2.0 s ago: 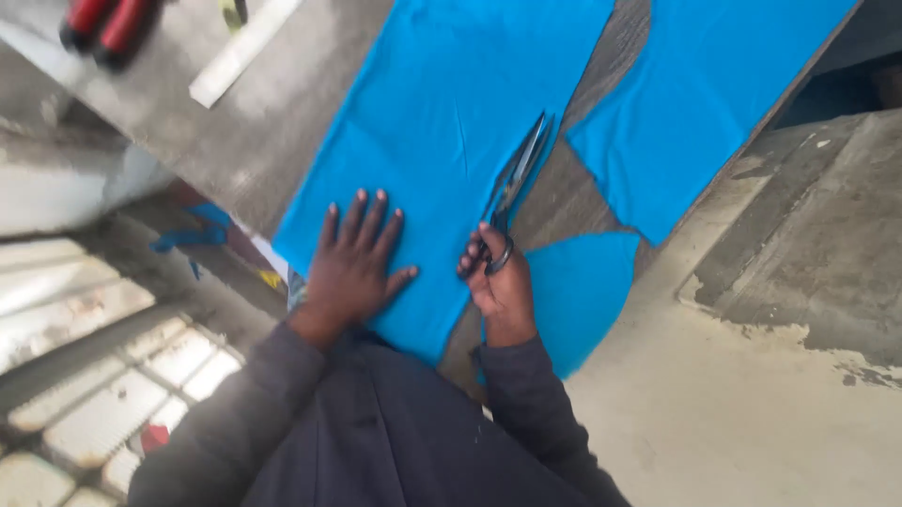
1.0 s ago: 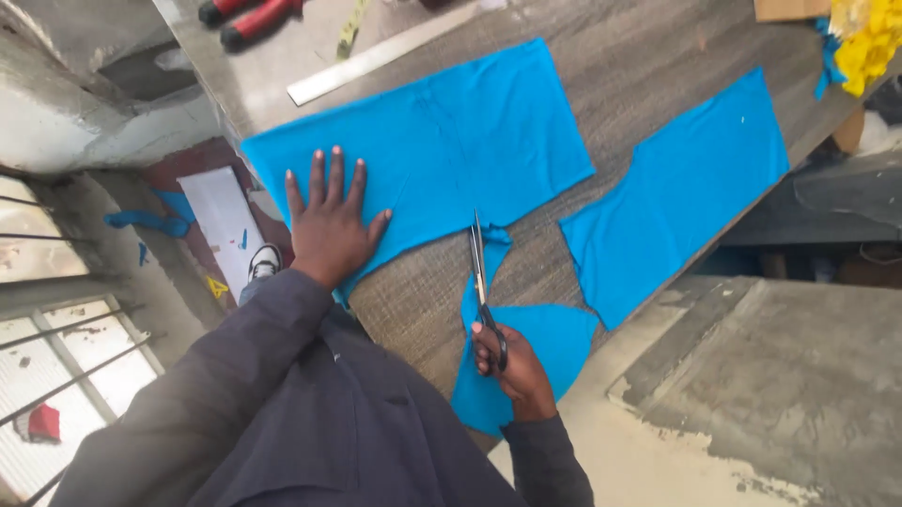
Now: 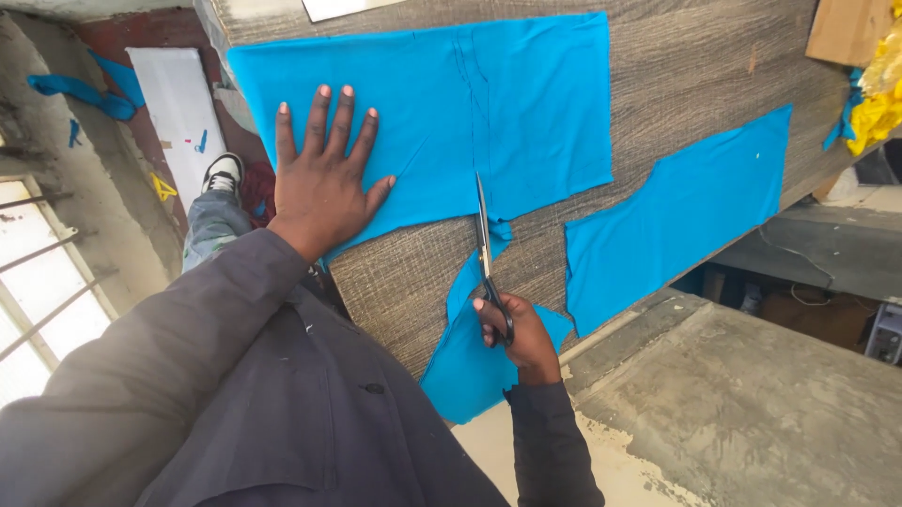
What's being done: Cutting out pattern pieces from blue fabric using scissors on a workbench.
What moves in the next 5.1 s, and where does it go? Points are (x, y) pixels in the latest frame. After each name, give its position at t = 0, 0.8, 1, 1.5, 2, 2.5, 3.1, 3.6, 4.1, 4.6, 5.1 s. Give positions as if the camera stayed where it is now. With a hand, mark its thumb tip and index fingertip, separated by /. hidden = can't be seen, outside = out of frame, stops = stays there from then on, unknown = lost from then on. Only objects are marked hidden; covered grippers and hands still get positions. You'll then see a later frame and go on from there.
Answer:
black-handled scissors: (486, 263) (490, 230) (480, 206) (488, 203) (478, 180) (481, 158) (479, 149) (479, 170) (486, 140) (486, 126) (469, 119)
large folded blue fabric: (416, 127) (416, 127) (416, 127) (416, 127) (416, 127) (416, 127) (416, 127) (360, 128) (342, 132) stops
left hand: (399, 179)/(377, 109) (392, 174)/(373, 105) (401, 150)/(369, 99) (398, 135)/(371, 66) (394, 135)/(368, 66) (394, 136)/(368, 67) (391, 137)/(365, 69) (374, 141)/(362, 69) (426, 124)/(418, 66) (423, 115)/(404, 66) (425, 111)/(400, 75)
right hand: (475, 303)/(481, 315) (481, 272)/(484, 283) (470, 249)/(486, 265) (479, 246)/(481, 253) (466, 227)/(480, 240) (479, 204)/(478, 214) (476, 191)/(481, 209) (478, 216)/(478, 228) (496, 182)/(501, 186) (494, 173)/(508, 179) (471, 165)/(483, 176)

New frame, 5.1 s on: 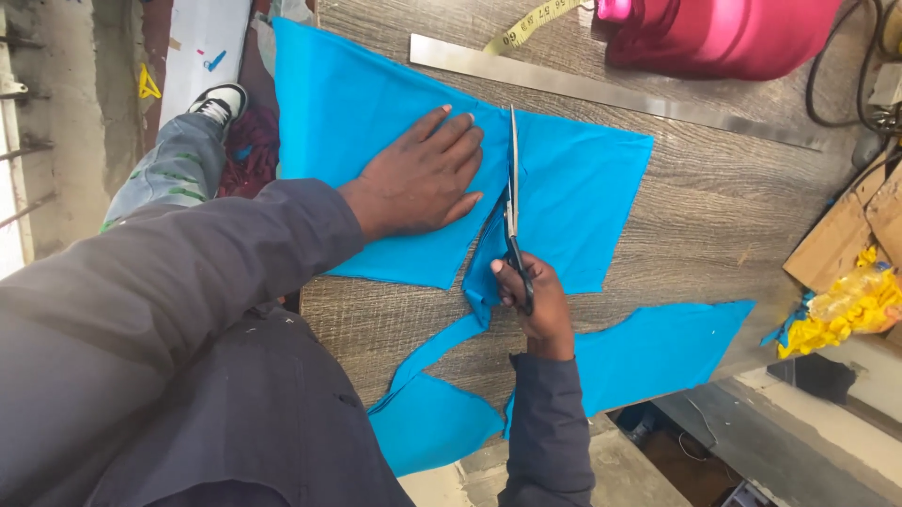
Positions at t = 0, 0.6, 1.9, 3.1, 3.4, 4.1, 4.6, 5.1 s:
black-handled scissors: (512, 220) (490, 217) (493, 221) (503, 339) (533, 342) (544, 328) (533, 331) (568, 448)
large folded blue fabric: (375, 152) (372, 151) (343, 142) hidden hidden (433, 169) (452, 128) (436, 71)
small blue fabric sleeve piece: (575, 200) (575, 200) (575, 200) (575, 200) (575, 200) (575, 200) (575, 200) (636, 320)
left hand: (481, 204)/(472, 156) (474, 204)/(465, 158) (459, 204)/(456, 157) unknown
right hand: (494, 263)/(499, 276) (466, 257)/(457, 269) (466, 253)/(467, 273) (457, 353)/(446, 365) (494, 346)/(480, 353) (526, 333)/(507, 333) (512, 346)/(501, 356) (523, 454)/(513, 454)

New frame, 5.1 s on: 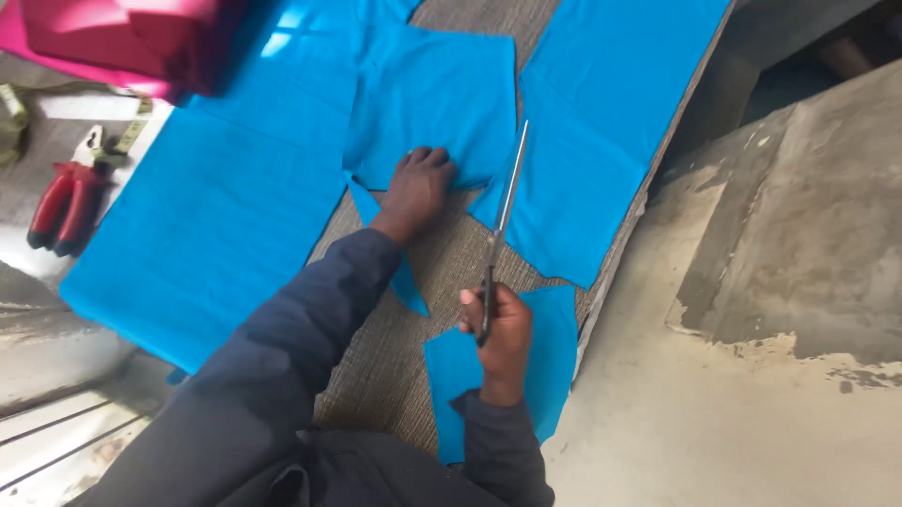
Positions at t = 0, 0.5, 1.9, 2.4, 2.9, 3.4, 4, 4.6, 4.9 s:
black-handled scissors: (498, 242) (492, 320) (479, 311) (438, 446) (436, 461) (394, 455) (389, 447) (376, 433) (388, 422)
small blue fabric sleeve piece: (434, 106) (377, 246) (383, 288) (366, 292) (377, 287) (383, 283) (364, 303) (350, 309) (344, 312)
left hand: (448, 189)/(447, 184) (350, 345)/(350, 347) (355, 385)/(330, 340) (352, 441)/(336, 425) (356, 413)/(346, 402) (364, 412)/(367, 397) (334, 438)/(332, 427) (322, 443)/(314, 441) (317, 445)/(315, 444)
right hand: (461, 296)/(466, 304) (468, 358)/(471, 371) (466, 346)/(465, 356) (450, 489)/(452, 465) (440, 487)/(448, 474) (386, 506)/(409, 493) (384, 497)/outside (381, 479)/(406, 491) (396, 471)/(419, 482)

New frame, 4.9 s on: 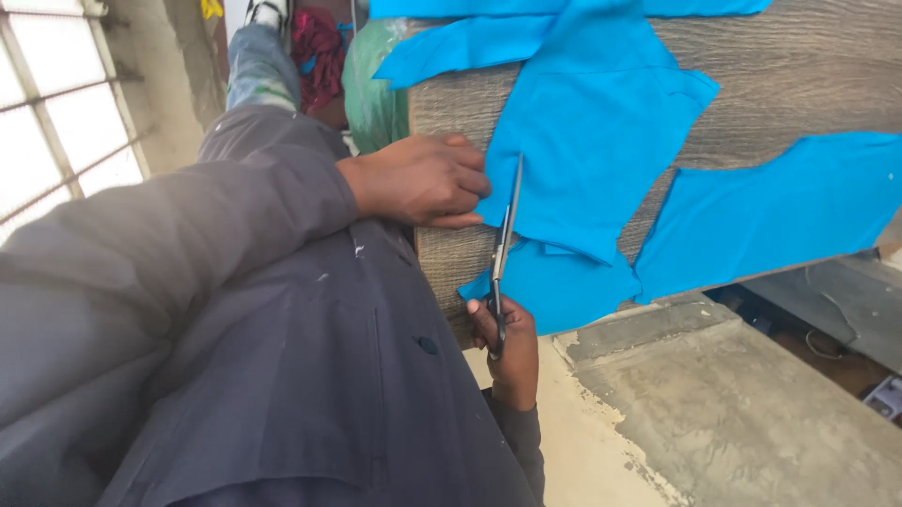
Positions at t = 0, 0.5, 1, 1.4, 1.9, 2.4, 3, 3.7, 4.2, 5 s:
black-handled scissors: (502, 258) (508, 240) (503, 227) (514, 198) (508, 193) (508, 179) (470, 238) (429, 153) (425, 166) (419, 166)
small blue fabric sleeve piece: (592, 138) (600, 136) (595, 130) (595, 121) (591, 116) (594, 120) (586, 136) (610, 99) (614, 94) (600, 74)
left hand: (485, 224)/(450, 206) (489, 226)/(449, 206) (481, 220)/(445, 205) (477, 217)/(445, 202) (475, 212)/(443, 199) (477, 217)/(445, 200) (411, 143)/(399, 127) (492, 48)/(486, 39) (483, 40)/(489, 30) (465, 31)/(475, 33)
right hand: (472, 300)/(474, 324) (487, 286)/(484, 300) (473, 275)/(477, 291) (485, 242)/(483, 257) (482, 238)/(484, 255) (474, 228)/(479, 247) (442, 282)/(441, 301) (375, 153)/(356, 169) (366, 168)/(357, 185) (368, 177)/(347, 190)

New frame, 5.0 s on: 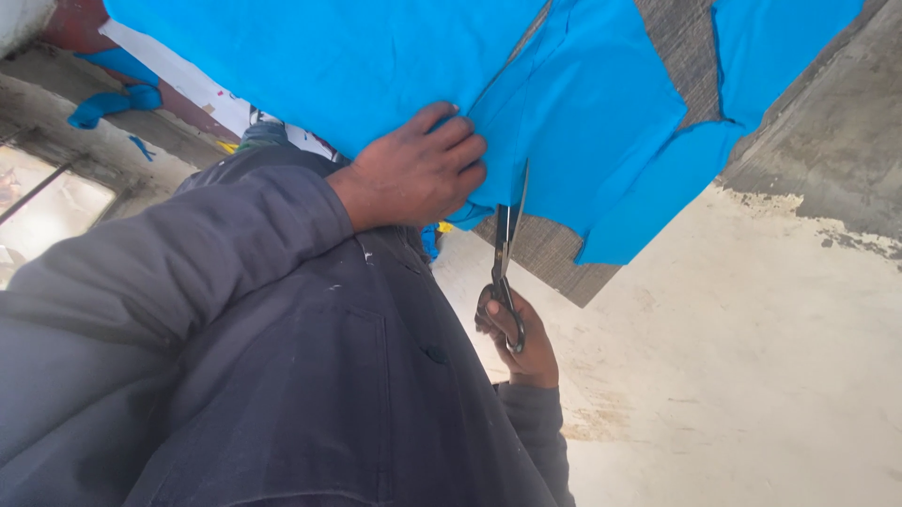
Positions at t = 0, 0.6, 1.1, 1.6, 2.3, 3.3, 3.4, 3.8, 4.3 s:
black-handled scissors: (503, 261) (507, 261) (506, 233) (516, 201) (492, 254) (505, 237) (504, 255) (503, 234) (506, 230)
small blue fabric sleeve piece: (585, 120) (585, 126) (582, 113) (582, 104) (560, 126) (564, 138) (562, 151) stops
left hand: (468, 183)/(472, 170) (478, 186)/(485, 166) (464, 179)/(468, 172) (466, 183)/(466, 169) (457, 221)/(446, 214) (456, 222)/(442, 210) (453, 240)/(439, 226) stops
right hand: (485, 303)/(478, 311) (491, 300)/(494, 322) (476, 277)/(483, 299) (490, 245)/(490, 265) (468, 297)/(473, 313) (483, 285)/(498, 300) (481, 298)/(495, 312) (486, 283)/(495, 292) (488, 283)/(505, 288)

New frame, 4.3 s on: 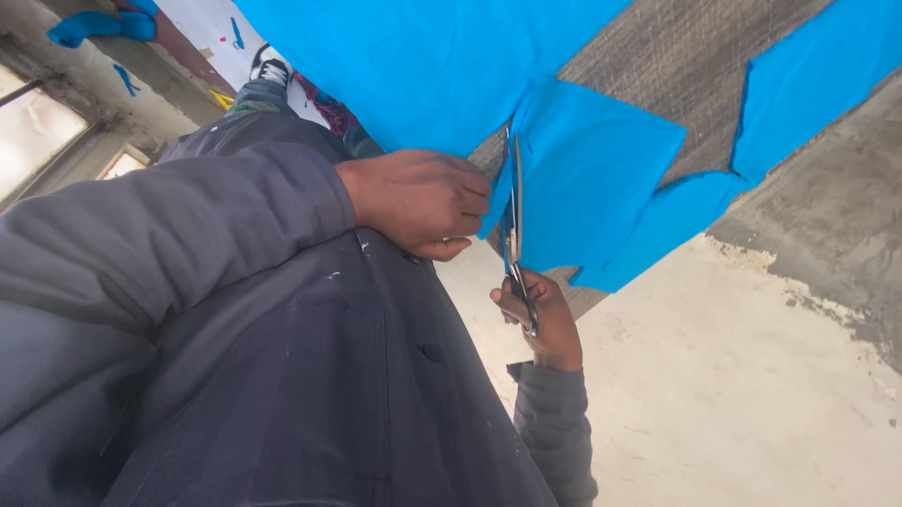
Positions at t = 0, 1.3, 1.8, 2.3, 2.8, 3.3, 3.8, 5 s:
black-handled scissors: (514, 242) (499, 247) (539, 319) (659, 291) (675, 258) (677, 238) (680, 294) (499, 285)
small blue fabric sleeve piece: (592, 172) (590, 194) (598, 197) (601, 204) (624, 216) (633, 241) (629, 242) (598, 218)
left hand: (466, 249)/(454, 229) (511, 131)/(527, 124) (526, 139)/(523, 129) (594, 255)/(626, 190) (598, 274)/(660, 197) (643, 272)/(673, 215) (618, 245)/(663, 178) (530, 142)/(553, 129)
right hand: (488, 291)/(503, 299) (474, 293)/(479, 303) (542, 375)/(537, 382) (618, 299)/(604, 316) (643, 272)/(636, 291) (646, 264)/(645, 279) (630, 311)/(626, 318) (486, 334)/(484, 344)

